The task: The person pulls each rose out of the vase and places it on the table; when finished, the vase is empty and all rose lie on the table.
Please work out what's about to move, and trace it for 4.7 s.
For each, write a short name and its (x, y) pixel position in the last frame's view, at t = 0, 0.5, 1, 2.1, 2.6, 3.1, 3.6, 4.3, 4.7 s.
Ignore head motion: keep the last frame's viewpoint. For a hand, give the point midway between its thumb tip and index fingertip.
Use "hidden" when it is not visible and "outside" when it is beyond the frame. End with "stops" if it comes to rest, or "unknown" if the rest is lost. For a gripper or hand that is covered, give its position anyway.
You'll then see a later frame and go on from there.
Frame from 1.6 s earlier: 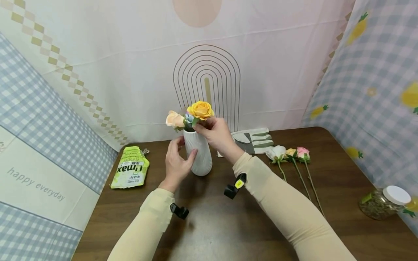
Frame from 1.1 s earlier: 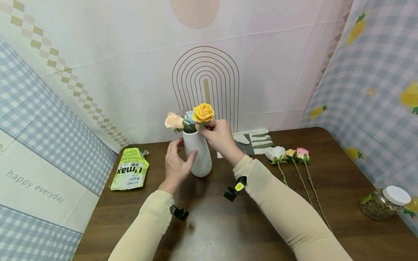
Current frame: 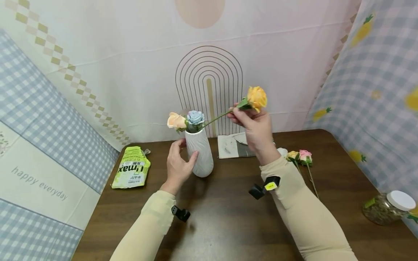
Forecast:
yellow rose: (256, 99) (305, 100) (269, 140) (261, 157) (258, 157) (261, 157) stops
left hand: (193, 146) (193, 147) (192, 149) (193, 150) (193, 150) (192, 149) (191, 145) (194, 135) (195, 134)
right hand: (237, 107) (284, 113) (273, 154) (266, 170) (266, 170) (265, 170) (248, 149) (202, 124) (195, 125)

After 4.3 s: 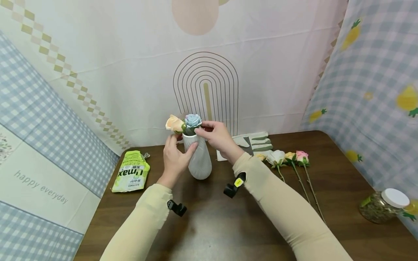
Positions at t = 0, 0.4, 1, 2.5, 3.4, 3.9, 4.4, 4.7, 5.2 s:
light blue rose: (193, 121) (192, 121) (195, 111) (211, 109) (246, 98) (286, 101) (274, 123) (255, 138) (245, 148)
right hand: (199, 127) (192, 128) (195, 117) (202, 124) (226, 110) (262, 108) (269, 136) (259, 151) (251, 163)

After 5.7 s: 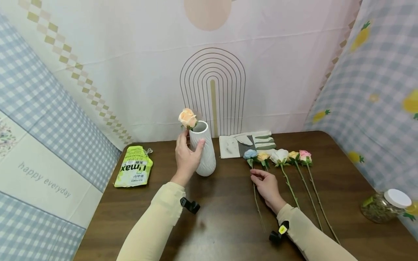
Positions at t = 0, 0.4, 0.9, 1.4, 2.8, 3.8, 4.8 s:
peach rose: (187, 117) (187, 117) (187, 117) (187, 117) (187, 117) (183, 124) (197, 108)
right hand: (252, 173) (253, 175) (253, 176) (254, 177) (204, 129) (191, 129) (197, 122)

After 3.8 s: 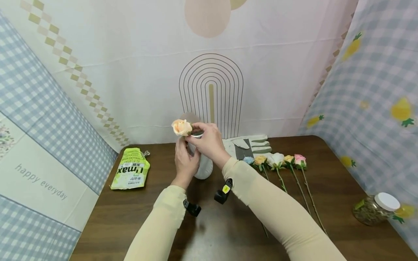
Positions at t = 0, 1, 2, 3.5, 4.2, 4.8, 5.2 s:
peach rose: (182, 128) (196, 112) (210, 110) (226, 92) (237, 96) stops
right hand: (190, 132) (196, 125) (203, 128) (214, 111) (220, 111) stops

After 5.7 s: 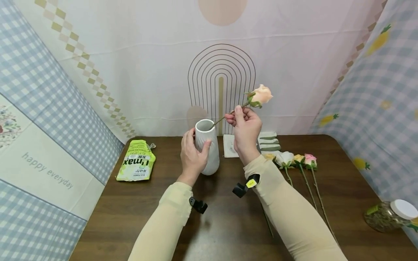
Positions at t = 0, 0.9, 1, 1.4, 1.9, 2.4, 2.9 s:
peach rose: (261, 95) (293, 129) (277, 138) (243, 157) (242, 164) stops
right hand: (237, 106) (280, 142) (268, 151) (246, 169) (244, 179) stops

